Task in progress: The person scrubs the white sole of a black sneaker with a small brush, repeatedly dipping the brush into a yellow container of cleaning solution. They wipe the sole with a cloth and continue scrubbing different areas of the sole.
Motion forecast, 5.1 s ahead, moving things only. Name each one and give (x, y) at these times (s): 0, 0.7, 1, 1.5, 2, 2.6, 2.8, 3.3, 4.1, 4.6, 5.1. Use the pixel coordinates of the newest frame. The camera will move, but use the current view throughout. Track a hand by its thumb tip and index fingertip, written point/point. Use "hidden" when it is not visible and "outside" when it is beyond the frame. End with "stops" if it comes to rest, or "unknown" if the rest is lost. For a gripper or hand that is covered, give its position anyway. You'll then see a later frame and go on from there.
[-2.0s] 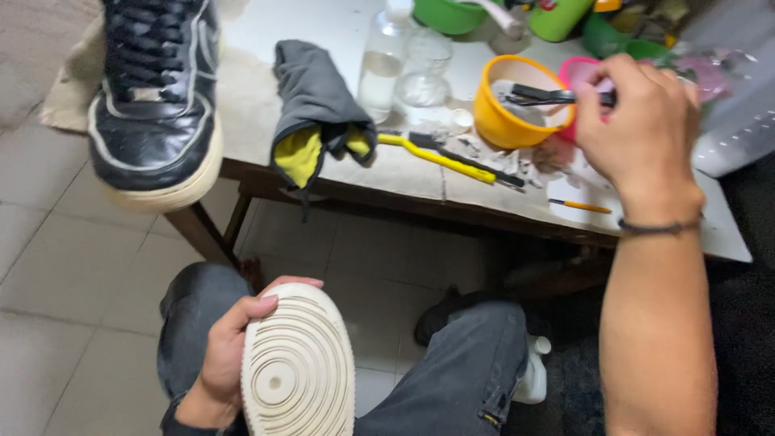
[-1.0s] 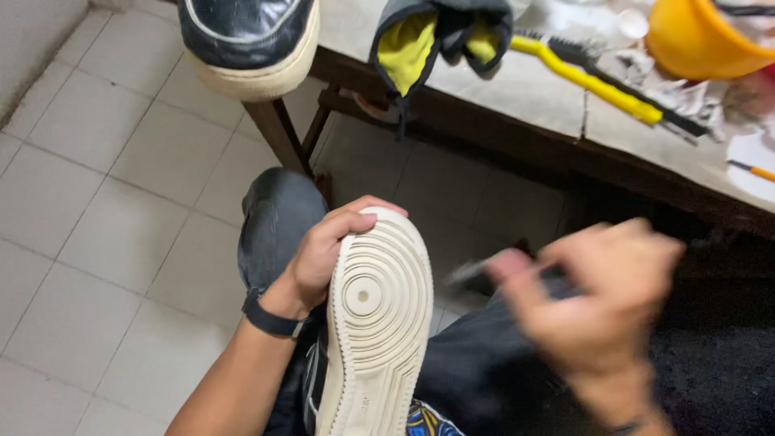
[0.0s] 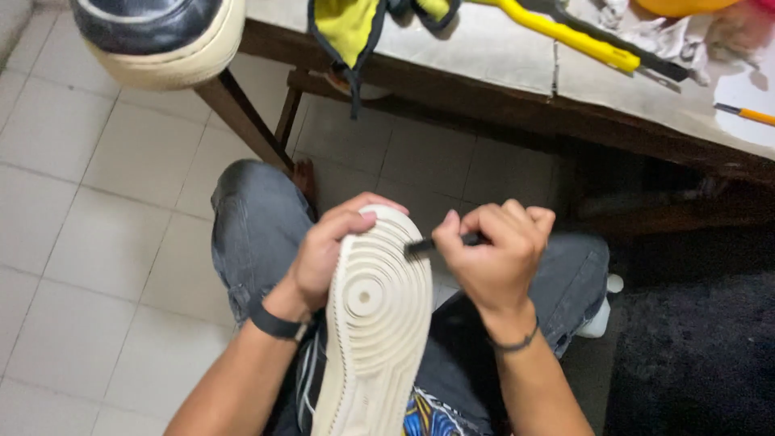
black sneaker with white sole: (372, 357) (359, 351) (362, 353) (357, 354) (350, 353) (348, 352) (348, 353) (353, 354) stops
small black brush: (451, 243) (410, 336) (406, 336) (395, 346) (377, 352) (407, 332) (381, 343) (378, 349) (379, 340) (372, 346) (372, 348)
left hand: (372, 222)/(403, 215) (348, 216)/(380, 211) (347, 217)/(378, 210) (340, 216)/(368, 210) (331, 219)/(360, 211) (317, 216)/(348, 206) (325, 215)/(355, 207) (332, 218)/(363, 211) stops
right hand: (453, 217)/(468, 243) (411, 299)/(434, 328) (406, 301)/(432, 325) (401, 305)/(423, 338) (384, 309)/(408, 349) (415, 299)/(426, 327) (388, 306)/(409, 340) (382, 309)/(401, 341) (386, 304)/(406, 338) (375, 308)/(394, 339) (376, 304)/(397, 342)

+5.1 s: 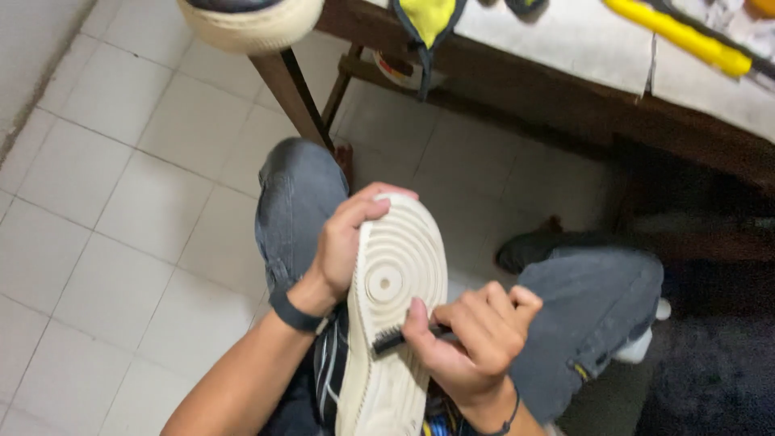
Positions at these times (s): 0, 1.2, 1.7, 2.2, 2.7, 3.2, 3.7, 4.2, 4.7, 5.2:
small black brush: (412, 337) (454, 309) (438, 314) (421, 324) (410, 320) (411, 316) (418, 317) (431, 302) (428, 292) (433, 276)
left hand: (384, 204)/(413, 201) (375, 199)/(405, 195) (386, 202)/(414, 198) (391, 205)/(422, 201) (387, 204)/(417, 198) (394, 205)/(423, 201) (382, 203)/(414, 200) (363, 186)/(409, 195) (380, 190)/(423, 200) (384, 194)/(429, 204)
right hand: (420, 292)/(437, 334) (463, 272)/(472, 308) (441, 278)/(457, 313) (426, 284)/(442, 322) (416, 279)/(433, 315) (420, 271)/(441, 315) (427, 273)/(448, 316) (440, 261)/(458, 304) (437, 248)/(456, 289) (444, 236)/(461, 275)

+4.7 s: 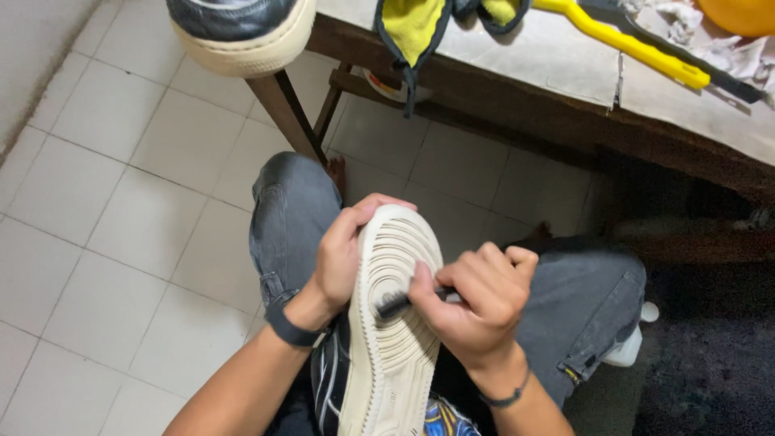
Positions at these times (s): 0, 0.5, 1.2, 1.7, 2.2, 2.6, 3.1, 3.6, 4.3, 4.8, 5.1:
small black brush: (417, 300) (421, 285) (425, 308) (423, 328) (452, 315) (456, 321) (449, 325) (427, 342) (416, 352) (432, 343) (415, 349)
left hand: (369, 204)/(411, 213) (373, 208)/(416, 216) (377, 210)/(413, 217) (368, 212)/(405, 215) (363, 212)/(401, 215) (358, 216)/(399, 216) (353, 212)/(394, 212) (353, 210)/(392, 210) (358, 213)/(397, 214) (354, 214)/(391, 213) (364, 213)/(401, 213)
right hand: (424, 258)/(443, 297) (430, 247)/(448, 283) (431, 272)/(452, 301) (424, 288)/(447, 322) (457, 278)/(476, 311) (456, 281)/(483, 313) (450, 285)/(475, 317) (428, 305)/(449, 337) (419, 314)/(440, 351) (441, 307)/(452, 343) (420, 314)/(439, 349)

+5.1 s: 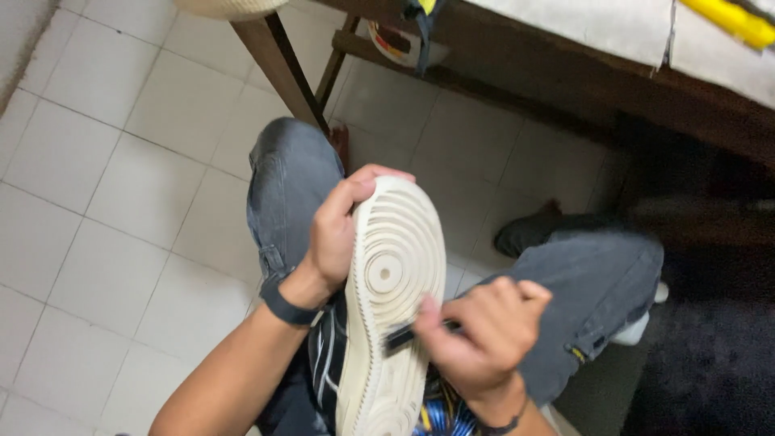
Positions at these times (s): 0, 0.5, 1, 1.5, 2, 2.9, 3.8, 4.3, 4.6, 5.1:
black sneaker with white sole: (386, 329) (388, 329) (382, 326) (371, 306) (362, 237) (376, 308) stops
small black brush: (421, 331) (422, 331) (435, 323) (546, 235) outside (451, 307) (467, 280) (450, 289) (410, 353) (419, 335)
left hand: (368, 182)/(409, 183) (367, 181)/(407, 182) (359, 181)/(401, 176) (336, 163)/(382, 162) (316, 175)/(368, 166) (352, 175)/(394, 172) (360, 185)/(398, 173) (366, 183)/(405, 183) stops
right hand: (428, 294)/(447, 331) (444, 280)/(464, 317) (451, 271)/(476, 301) (530, 204)/(555, 239) outside (459, 275)/(495, 281) (439, 269)/(461, 281) (432, 274)/(453, 283) (419, 302)/(433, 300) (418, 301)/(427, 294)

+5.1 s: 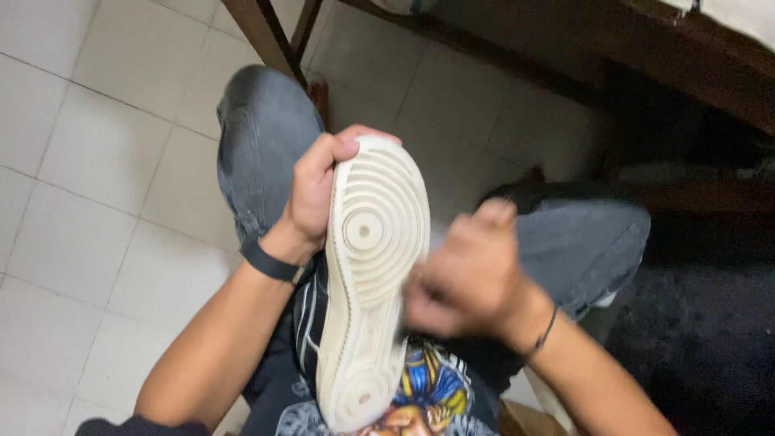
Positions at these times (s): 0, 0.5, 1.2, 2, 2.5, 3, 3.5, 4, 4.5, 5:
black sneaker with white sole: (367, 286) (369, 292) (374, 291) (375, 292) (374, 288) (373, 293) (371, 291) (369, 292) (372, 294) (340, 289)
small black brush: (412, 312) (439, 281) (471, 244) (449, 257) (419, 304) (416, 325) (422, 307) (422, 301) (420, 297) (774, 96)
left hand: (351, 145)/(393, 148) (354, 151)/(396, 141) (357, 154)/(396, 143) (362, 148)/(403, 151) (357, 147)/(398, 151) (353, 153)/(394, 152) (353, 152)/(393, 142) (354, 151)/(393, 141) (351, 148)/(392, 150) (285, 139)/(341, 126)
right hand: (411, 278)/(420, 269) (423, 266)/(434, 255) (441, 230)/(450, 222) (416, 263)/(430, 254) (408, 299)/(417, 288) (410, 308)/(410, 291) (417, 282)/(420, 271) (417, 265)/(418, 254) (424, 250)/(424, 244) outside

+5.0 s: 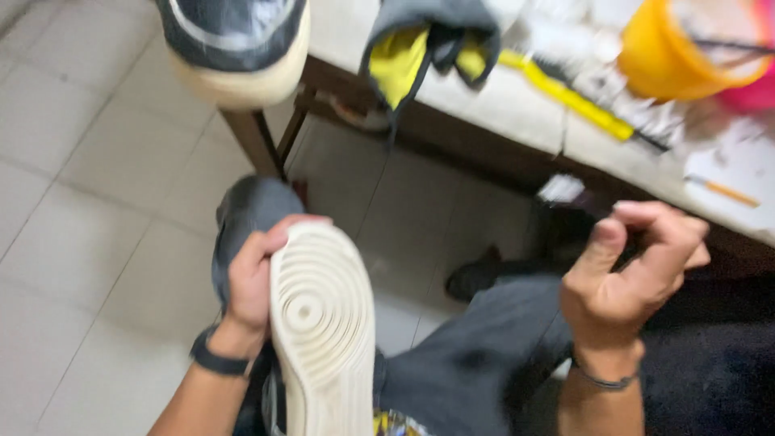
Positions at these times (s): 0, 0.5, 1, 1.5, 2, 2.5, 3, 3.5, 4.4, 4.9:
black sneaker with white sole: (325, 361) (320, 371) (322, 355) (325, 364) (318, 364) (317, 371) (317, 360) (299, 368) (263, 365) (280, 305)
small black brush: (596, 208) (580, 141) stops
gray and yellow cloth: (426, 46) (426, 46) (345, 343) outside (320, 435) outside (311, 410) (354, 425) (357, 392) (424, 58)
left hand: (282, 234)/(327, 223) (276, 241)/(322, 229) (294, 246)/(331, 237) (282, 243)/(321, 233) (273, 244)/(313, 233) (266, 248)/(305, 236) (278, 247)/(315, 235) (248, 254)/(287, 230) (202, 278)/(223, 253) (101, 314)/(138, 258)
right hand: (601, 221)/(609, 206) (427, 71)/(463, 14) (318, 383)/(322, 346) (345, 414)/outside (349, 426)/outside outside outside/(365, 416) outside (359, 356)/(396, 372) (423, 356)/(427, 245)

